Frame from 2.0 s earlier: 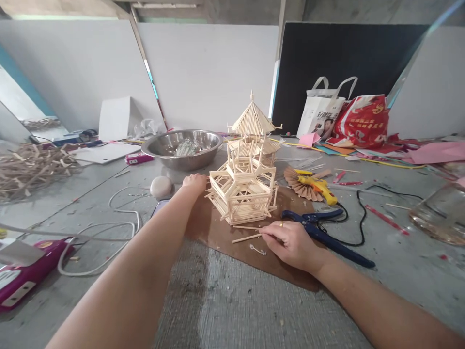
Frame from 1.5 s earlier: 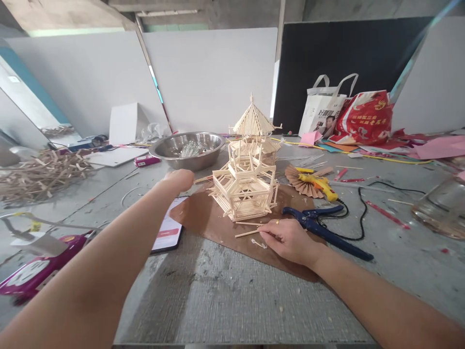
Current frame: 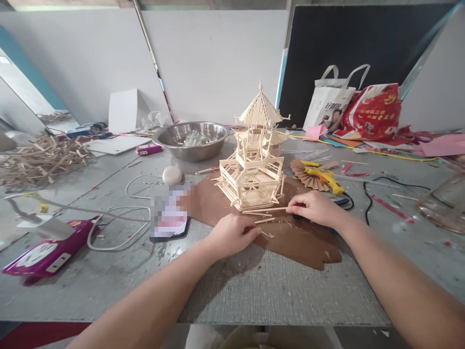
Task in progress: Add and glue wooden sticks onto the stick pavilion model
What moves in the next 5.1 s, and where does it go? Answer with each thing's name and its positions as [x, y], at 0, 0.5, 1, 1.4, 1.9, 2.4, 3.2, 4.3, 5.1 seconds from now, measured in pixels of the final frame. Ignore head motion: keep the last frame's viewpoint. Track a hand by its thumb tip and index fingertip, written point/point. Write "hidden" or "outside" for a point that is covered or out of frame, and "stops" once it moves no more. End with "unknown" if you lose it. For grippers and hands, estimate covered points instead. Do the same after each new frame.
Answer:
left hand: [259, 229]/[252, 240] [239, 210]/[238, 207] [241, 208]/[239, 214] [241, 207]/[239, 211] [241, 208]/[240, 210] [241, 208]/[239, 209] [239, 209]/[238, 207] [267, 218]/[266, 221] [261, 224]/[262, 225]
right hand: [288, 210]/[290, 213] [284, 207]/[288, 210] [283, 205]/[284, 207] [283, 204]/[277, 202] [282, 204]/[277, 203] [282, 205]/[276, 205] [282, 205]/[276, 205] [278, 214]/[273, 217] [276, 217]/[274, 222]

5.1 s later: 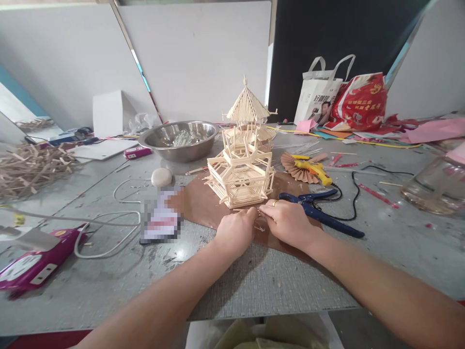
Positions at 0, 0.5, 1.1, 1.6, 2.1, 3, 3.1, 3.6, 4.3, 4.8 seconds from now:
long wooden stick: [256, 208] [258, 213] [254, 211] [255, 210] [254, 203] [251, 202] [251, 202] [251, 202] stops
wooden stick offcut: hidden hidden [288, 177] [294, 192] stops
left hand: [251, 221]/[252, 222] [255, 221]/[254, 230] [255, 213]/[255, 214] [252, 217]/[253, 208] [241, 207]/[237, 213] [236, 206]/[232, 213] [235, 207]/[232, 212] [238, 206]/[234, 213] [233, 204]/[233, 203] [230, 207]/[224, 216]
right hand: [265, 213]/[264, 218] [266, 218]/[262, 221] [285, 183]/[282, 180] [266, 210]/[266, 213] [268, 205]/[268, 198] [267, 202]/[266, 197] [267, 202]/[266, 197] [267, 201]/[265, 196] [266, 200]/[265, 198] [266, 203]/[268, 203]

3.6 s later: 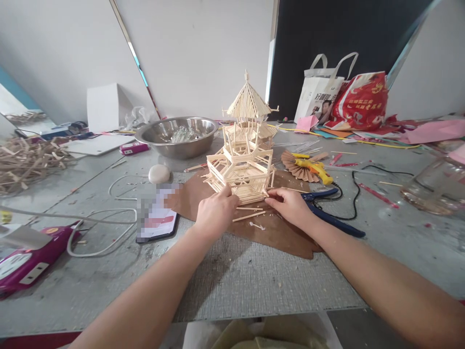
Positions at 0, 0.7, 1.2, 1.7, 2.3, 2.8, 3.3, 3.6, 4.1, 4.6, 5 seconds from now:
long wooden stick: [251, 201] [249, 200] [248, 203] [243, 206] [243, 208] [245, 204] [245, 202] [241, 200] [234, 199] [231, 199] [229, 199]
short wooden stick: [248, 216] [248, 216] [248, 216] [246, 218] [256, 230] stops
left hand: [238, 204]/[233, 211] [233, 203]/[232, 201] [230, 205]/[223, 215] [223, 219]/[227, 220] [226, 208]/[225, 214] [229, 205]/[229, 210] [229, 202]/[226, 209] [219, 198]/[219, 202] [215, 198]/[216, 200] stops
right hand: [267, 199]/[265, 194] [266, 199]/[265, 197] [267, 202]/[268, 202] [259, 211]/[260, 215] [261, 211]/[264, 214] [264, 206]/[268, 209] [264, 206]/[266, 209] [264, 207]/[266, 210] [259, 203]/[259, 206] [249, 204]/[250, 206] [247, 204]/[251, 208]

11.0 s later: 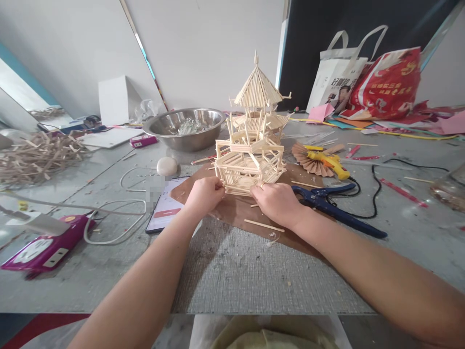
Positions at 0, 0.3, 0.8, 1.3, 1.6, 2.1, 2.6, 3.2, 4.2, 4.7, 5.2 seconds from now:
short wooden stick: [254, 206] [254, 206] [254, 206] [254, 206] [254, 206] [254, 206] [256, 206] [256, 205] [265, 201] stops
blue-handled cutters: [331, 207] [331, 207] [331, 207] [331, 207] [331, 207] [331, 207] [331, 207] [331, 207] [324, 201] stops
left hand: [222, 191]/[221, 195] [228, 190]/[226, 187] [247, 196]/[247, 194] [245, 196]/[247, 195] [241, 199]/[247, 195] [243, 198]/[246, 196] [244, 197]/[246, 196] [244, 197]/[246, 197] [246, 192]/[245, 191] [252, 192]/[246, 191] [249, 191]/[241, 191]
right hand: [256, 194]/[257, 198] [255, 193]/[258, 196] [260, 198]/[257, 189] [261, 196]/[254, 191] [261, 197]/[254, 194] [259, 202]/[255, 189] [262, 202]/[265, 202] [260, 198]/[265, 202] [334, 212]/[321, 193] [338, 211]/[318, 191] [337, 209]/[320, 187]

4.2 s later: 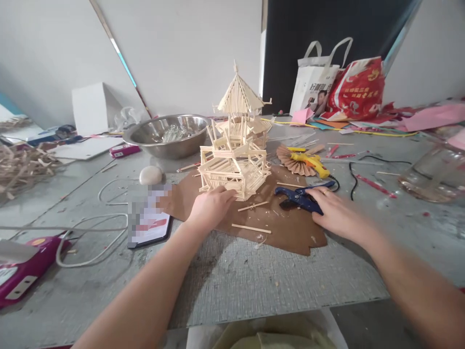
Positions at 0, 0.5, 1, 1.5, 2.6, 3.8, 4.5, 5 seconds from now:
blue-handled cutters: [309, 201] [310, 197] [312, 197] [333, 203] stops
yellow hot glue gun: [311, 161] [311, 161] [311, 161] [311, 161] [308, 158] [291, 186] [282, 188] [281, 187]
right hand: [318, 210]/[305, 193] [321, 209]/[303, 192] [320, 208]/[304, 188] [331, 177]/[328, 174] [312, 165]/[312, 164] [284, 202]/[279, 198] [274, 204]/[271, 196] [274, 203]/[271, 197]

